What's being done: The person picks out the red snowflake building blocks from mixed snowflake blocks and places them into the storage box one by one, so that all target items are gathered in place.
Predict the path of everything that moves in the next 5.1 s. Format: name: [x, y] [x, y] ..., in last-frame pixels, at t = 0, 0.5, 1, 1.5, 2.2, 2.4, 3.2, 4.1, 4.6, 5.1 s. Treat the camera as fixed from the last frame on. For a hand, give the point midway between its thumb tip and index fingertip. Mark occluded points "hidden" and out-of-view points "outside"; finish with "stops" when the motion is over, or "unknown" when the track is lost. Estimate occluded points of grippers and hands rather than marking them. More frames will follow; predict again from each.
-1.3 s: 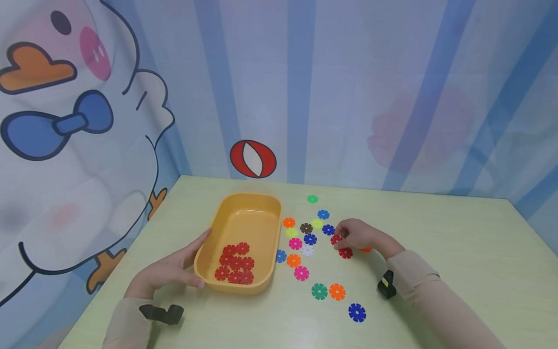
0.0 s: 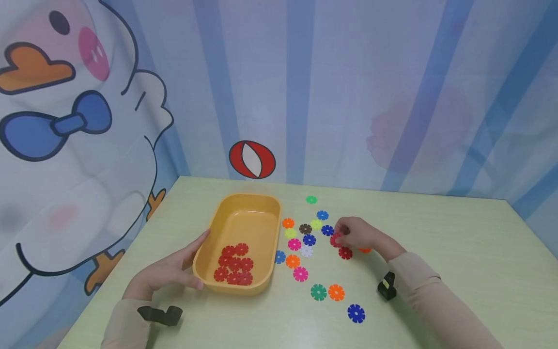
red snowflake block: [336, 240] [329, 238] [314, 233] [291, 228] [267, 229] [261, 231] [247, 236] [244, 248] stops
right hand: [331, 234] [326, 230] [311, 227] [290, 221] [267, 222] [262, 224] [248, 228] [245, 238] stops

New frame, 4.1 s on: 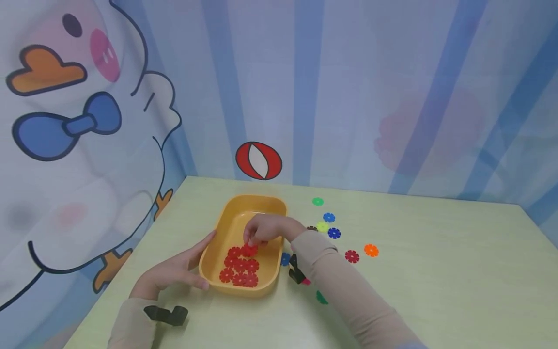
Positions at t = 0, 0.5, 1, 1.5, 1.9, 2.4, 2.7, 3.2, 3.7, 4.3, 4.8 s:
right hand: [250, 239] [250, 243] [251, 243] [250, 240] [249, 235] [275, 227] [297, 227] [325, 236] [336, 243] [341, 249] [342, 250]

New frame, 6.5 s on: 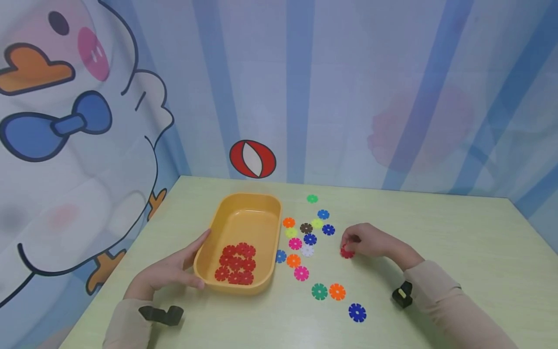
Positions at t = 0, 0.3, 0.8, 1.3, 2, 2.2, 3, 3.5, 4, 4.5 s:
red snowflake block: [347, 252] [344, 248] [325, 236] [293, 229] [251, 228] [244, 227] [237, 228] [240, 233] [243, 236] [243, 237]
right hand: [339, 243] [337, 238] [320, 228] [291, 222] [252, 221] [245, 219] [239, 219] [241, 224] [245, 229] [246, 230]

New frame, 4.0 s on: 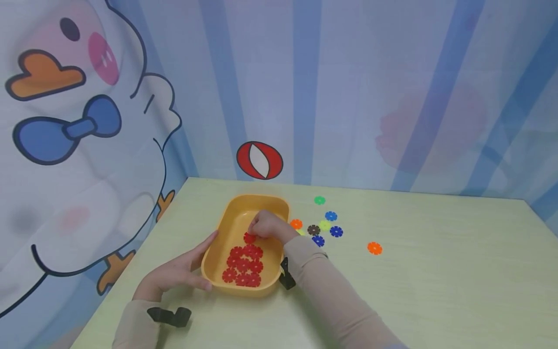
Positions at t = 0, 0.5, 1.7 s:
right hand: [252, 230] [253, 231] [257, 214]

